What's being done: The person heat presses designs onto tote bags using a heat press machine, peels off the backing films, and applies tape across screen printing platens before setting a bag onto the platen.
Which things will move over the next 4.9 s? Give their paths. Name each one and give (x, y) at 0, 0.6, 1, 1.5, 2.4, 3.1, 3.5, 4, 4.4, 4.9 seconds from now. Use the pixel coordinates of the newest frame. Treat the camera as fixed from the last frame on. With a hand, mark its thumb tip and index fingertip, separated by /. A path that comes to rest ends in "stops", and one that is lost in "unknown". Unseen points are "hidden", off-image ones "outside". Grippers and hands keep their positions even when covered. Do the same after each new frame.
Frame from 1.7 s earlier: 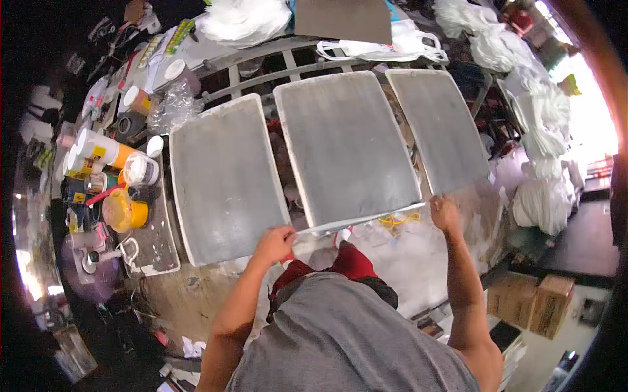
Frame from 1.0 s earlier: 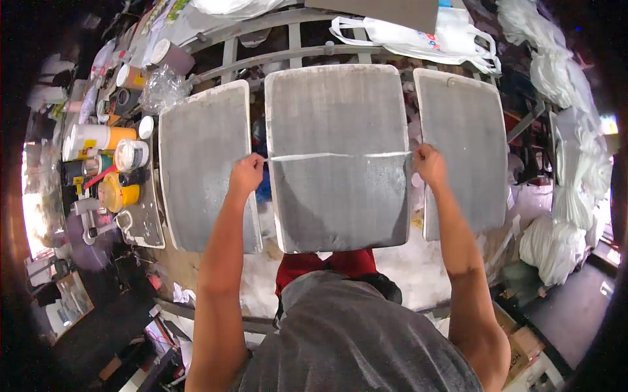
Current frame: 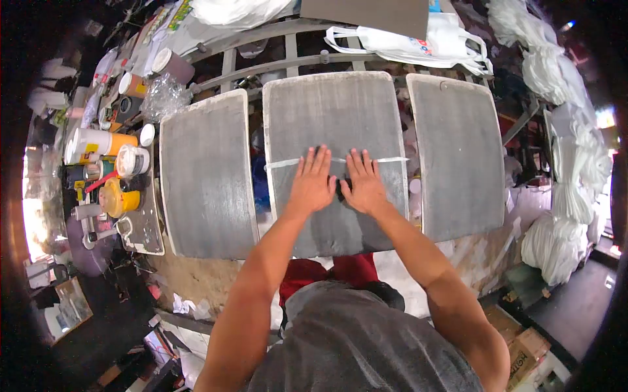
left hand: (329, 174)/(326, 150) (243, 214)/(240, 199) (230, 275)/(223, 264) (253, 295)/(251, 285) (334, 349)/(334, 340) (323, 291)/(321, 287) (281, 255)/(280, 253) (267, 190)/(266, 185) (324, 159)/(324, 152) (288, 165)/(292, 160)
right hand: (345, 180)/(351, 154) (405, 173)/(412, 161) (402, 305)/(404, 304) (362, 357)/(355, 357) (337, 387)/(334, 385) (375, 363)/(376, 363) (441, 304)/(443, 302) (393, 176)/(394, 171) (340, 160)/(339, 154) (381, 160)/(380, 156)

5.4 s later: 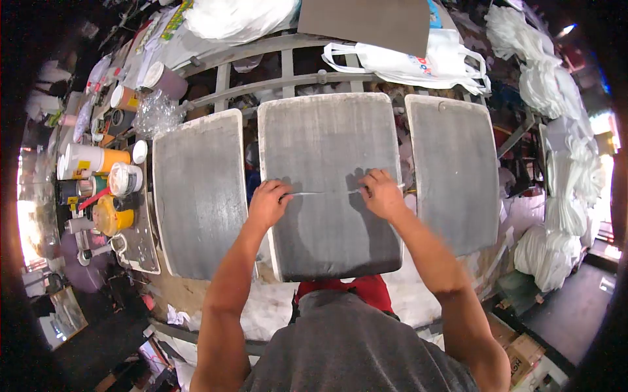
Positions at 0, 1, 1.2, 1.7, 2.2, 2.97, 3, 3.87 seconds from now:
strip of clear tape: (329, 193) (337, 193) (336, 192) (333, 194) (327, 194) (332, 194) (332, 194) (335, 180)
left hand: (289, 194)/(289, 186) (286, 200)/(283, 183) (313, 204)/(311, 180) (320, 216)/(315, 189) (295, 218)/(284, 190) (282, 216)/(273, 192) (281, 215)/(273, 192) (284, 319)/(281, 313)
right hand: (365, 187)/(364, 181) (394, 193)/(396, 188) (393, 194)/(396, 188) (344, 212)/(353, 182) (344, 215)/(352, 185) (381, 203)/(398, 180) (382, 203)/(399, 180) (402, 346)/(407, 344)

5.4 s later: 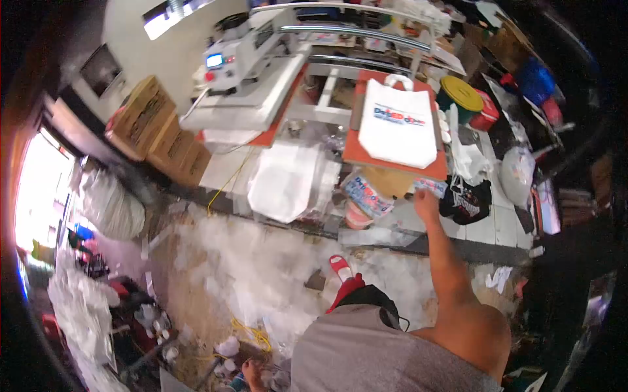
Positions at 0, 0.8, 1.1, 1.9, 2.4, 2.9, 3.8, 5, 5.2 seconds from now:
white tote bags with DepED logo: (398, 122) (398, 114) (396, 116) (331, 154) outside outside hidden outside outside
left hand: (249, 356)/(250, 358) (269, 307)/(268, 308) (278, 299)/(282, 300) (305, 347)/(302, 344) outside outside unknown
right hand: (416, 190)/(420, 192) (429, 139)/(439, 135) (427, 147)/(437, 146) (316, 157)/(299, 137) (250, 380)/(234, 375) outside unknown

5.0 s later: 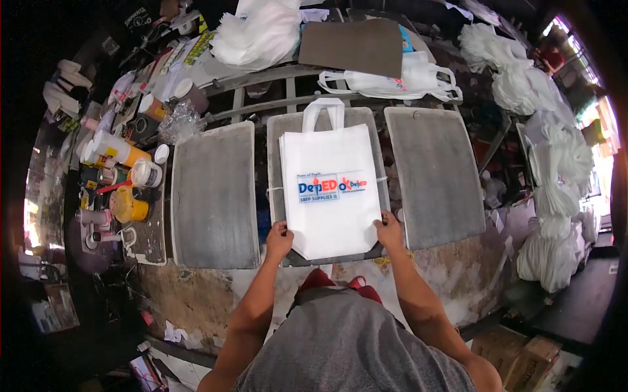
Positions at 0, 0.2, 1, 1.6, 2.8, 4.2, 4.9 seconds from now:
white tote bags with DepED logo: (331, 190) (331, 188) (345, 191) (396, 299) hidden hidden hidden
left hand: (291, 229)/(285, 221) (291, 224)/(286, 216) (290, 218)/(283, 206) (434, 313)/(442, 307) outside/(422, 386) outside outside
right hand: (375, 219)/(381, 210) (375, 218)/(382, 209) (383, 230)/(397, 219) outside outside outside outside

